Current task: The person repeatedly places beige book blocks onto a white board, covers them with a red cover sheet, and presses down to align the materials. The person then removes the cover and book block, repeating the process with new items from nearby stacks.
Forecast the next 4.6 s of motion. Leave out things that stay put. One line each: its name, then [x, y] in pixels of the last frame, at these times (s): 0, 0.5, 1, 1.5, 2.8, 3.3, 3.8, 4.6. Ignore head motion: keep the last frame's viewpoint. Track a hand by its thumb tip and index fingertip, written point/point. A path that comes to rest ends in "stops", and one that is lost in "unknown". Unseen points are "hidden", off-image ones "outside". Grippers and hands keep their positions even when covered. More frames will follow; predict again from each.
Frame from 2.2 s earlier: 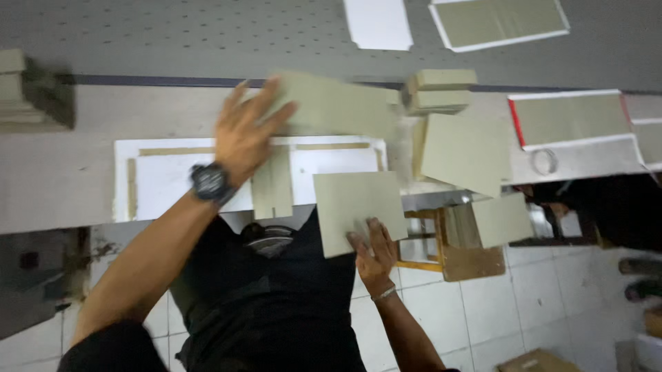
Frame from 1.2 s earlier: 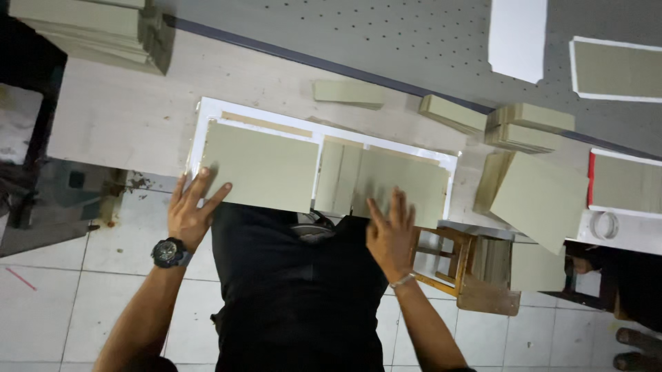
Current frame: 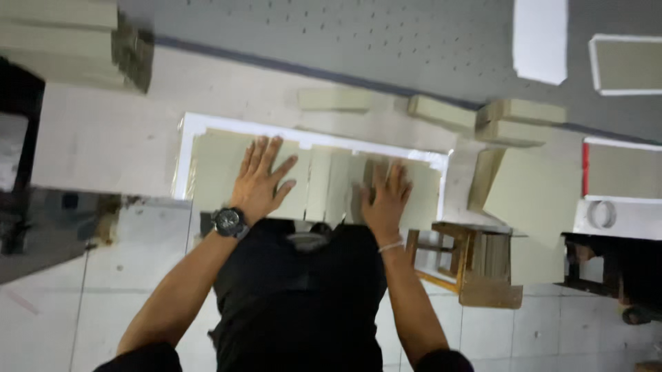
red cover sheet with white back: [540, 39] [540, 39] [540, 39] [540, 39] hidden hidden [402, 193] [327, 198]
left hand: [294, 180]/[297, 156] [304, 176]/[308, 154] [299, 170]/[300, 150] [299, 166]/[300, 142] [295, 169]/[296, 147] [391, 127]/[356, 98] [258, 155]/[240, 142] [200, 165]/[207, 146]
right hand: [362, 188]/[376, 163] [357, 185]/[370, 163] [416, 86]/[450, 60] [540, 70]/[584, 62] unknown

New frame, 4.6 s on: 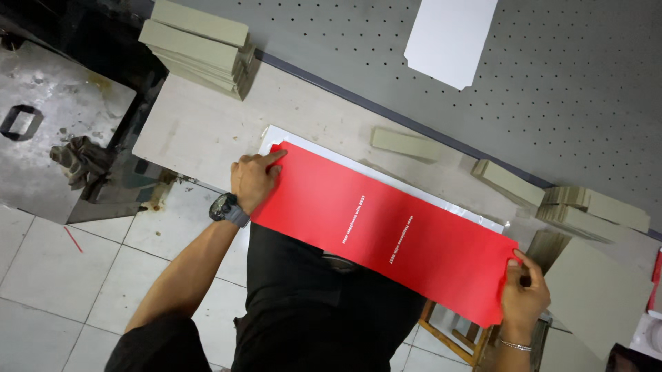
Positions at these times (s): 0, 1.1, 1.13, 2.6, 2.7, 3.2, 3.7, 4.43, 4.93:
red cover sheet with white back: [379, 230] [407, 227] [408, 227] [401, 235] [404, 238] [388, 228] [389, 245] [411, 229] [474, 69]
left hand: [273, 167]/[283, 152] [275, 166]/[280, 148] [275, 166]/[280, 149] [302, 181]/[288, 152] [302, 181]/[287, 153] [301, 180]/[295, 154] [305, 192]/[304, 168] [267, 197]/[275, 182] unknown
right hand: [513, 262]/[516, 254] [494, 248]/[498, 237] [494, 248]/[499, 237] [456, 249]/[488, 241] [450, 249]/[486, 242] [350, 207]/[380, 186] [363, 226]/[397, 201] [512, 289]/[509, 281] [649, 120]/[640, 143]

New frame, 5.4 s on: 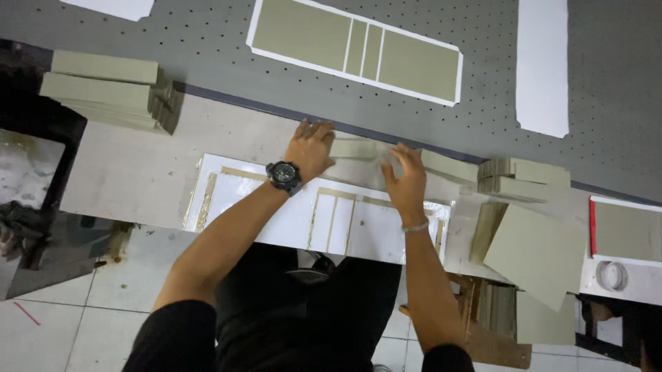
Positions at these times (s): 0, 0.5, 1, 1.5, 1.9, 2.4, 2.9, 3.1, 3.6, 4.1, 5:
narrow beige spine strip: [354, 149] [356, 147] [331, 217] [317, 246] [317, 246] [319, 229] stops
narrow beige spine strip: hidden hidden [345, 221] [335, 243] [336, 243] [337, 233] [340, 227] stops
large beige board: [533, 255] [533, 255] [533, 255] [533, 255] [533, 255] [533, 255] [533, 255] [533, 255] [591, 278] [594, 363] [406, 259]
large beige board: hidden hidden hidden hidden hidden hidden hidden hidden [538, 249] [548, 254] [351, 180]
left hand: [332, 164]/[332, 137] [336, 157]/[339, 135] [325, 243]/[320, 249] [316, 248]/[302, 257] [324, 261]/[323, 225] [324, 243]/[325, 208] [343, 241]/[344, 203] [391, 247]/[402, 212] [511, 265]/[521, 240] [509, 280]/[527, 252] [314, 200]/[335, 195]
right hand: [384, 163]/[389, 151] [396, 216]/[404, 203] [334, 249]/[336, 248] [334, 260]/[335, 266] [342, 263]/[352, 256] [333, 230]/[344, 209] [363, 232]/[383, 213] [459, 268]/[482, 253] [574, 319]/[596, 294] outside [401, 281]/[387, 264]

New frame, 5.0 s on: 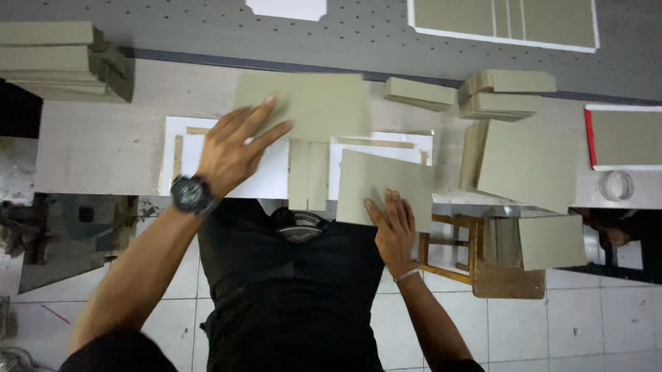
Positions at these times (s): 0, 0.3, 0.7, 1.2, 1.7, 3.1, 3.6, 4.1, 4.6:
narrow beige spine strip: [299, 176] [299, 176] [299, 176] [294, 161] [289, 168] [288, 172] hidden hidden hidden
narrow beige spine strip: [319, 176] [319, 176] [319, 176] [316, 159] [316, 154] [309, 175] [309, 175] hidden hidden
large beige board: [385, 191] [372, 183] [371, 178] [364, 172] [364, 172] [364, 172] [364, 172] hidden hidden
large beige board: [302, 106] [227, 159] [221, 179] [218, 171] [219, 164] [216, 165] [216, 165] hidden hidden
red cover sheet with white back: [287, 8] [287, 8] [287, 8] [287, 8] [287, 8] hidden [400, 55] [304, 156] [275, 183]
left hand: [268, 134]/[290, 126] [201, 196]/[223, 186] [190, 217]/[217, 206] [196, 207]/[220, 197] [227, 198]/[230, 180] [274, 170]/[273, 149] [299, 119]/[273, 102] [200, 158]/[177, 153] [181, 151]/[159, 146]
right hand: [383, 215]/[366, 200] [369, 205]/[352, 195] [370, 212]/[352, 190] [266, 193]/[275, 161] [275, 177]/[279, 146] unknown

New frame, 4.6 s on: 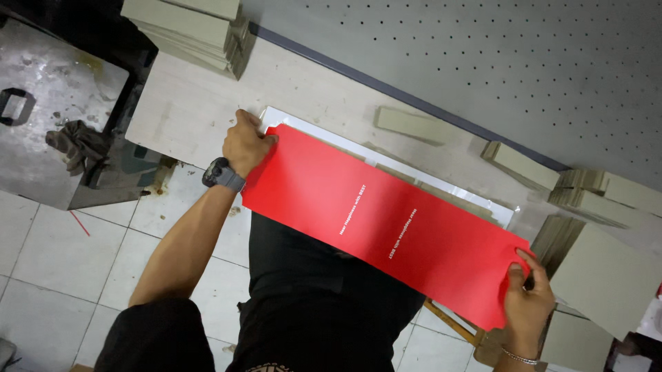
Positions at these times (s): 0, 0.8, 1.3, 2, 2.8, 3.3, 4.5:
red cover sheet with white back: [380, 224] [374, 209] [378, 213] [378, 207] [382, 205] stops
left hand: [273, 138]/[254, 126] [267, 137]/[252, 132] [272, 138]/[250, 126] [270, 136]/[252, 123] [274, 142]/[241, 112] [272, 138]/[241, 111] [276, 196]/[297, 184]
right hand: [518, 267]/[519, 252] [501, 247]/[504, 234] [496, 238]/[503, 224] [492, 235]/[501, 222] [335, 186]/[361, 164] [419, 218]/[453, 208] [465, 273]/[471, 258]

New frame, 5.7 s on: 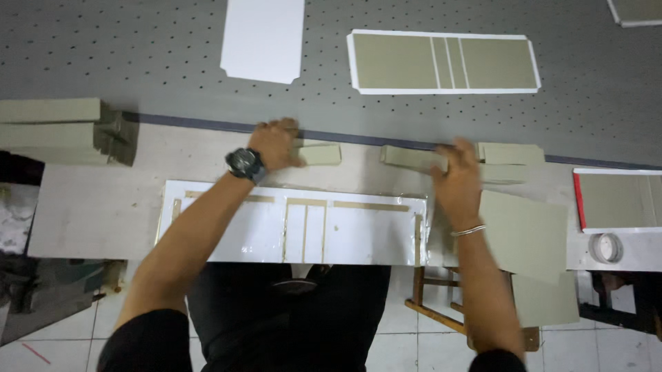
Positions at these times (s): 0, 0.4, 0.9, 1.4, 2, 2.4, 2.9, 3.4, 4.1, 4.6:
narrow beige spine strip: [316, 155] [317, 151] [308, 208] [288, 248] [289, 247] [291, 245] [292, 242] [298, 234] stops
narrow beige spine strip: hidden hidden [313, 210] [314, 256] [309, 254] [311, 245] [311, 241] [318, 233] stops
large beige board: [523, 234] [523, 234] [523, 234] [523, 234] [523, 234] [523, 234] [523, 234] [523, 234] [624, 327] [553, 342]
large beige board: hidden hidden hidden hidden hidden hidden hidden hidden [533, 239] [548, 250]
left hand: [307, 160]/[299, 134] [302, 163]/[301, 146] [302, 220]/[309, 217] [280, 255]/[279, 254] [294, 262]/[292, 222] [299, 259]/[294, 220] [298, 253]/[294, 214] [377, 246]/[387, 209] [511, 260]/[525, 222] [524, 247]/[534, 240]
right hand: [438, 161]/[442, 148] [391, 197]/[396, 184] [308, 240]/[310, 232] [314, 273]/[317, 276] [315, 268]/[326, 251] [305, 245]/[313, 221] [304, 239]/[313, 215] [422, 264]/[449, 244] [616, 344]/[627, 334] [530, 364]/outside

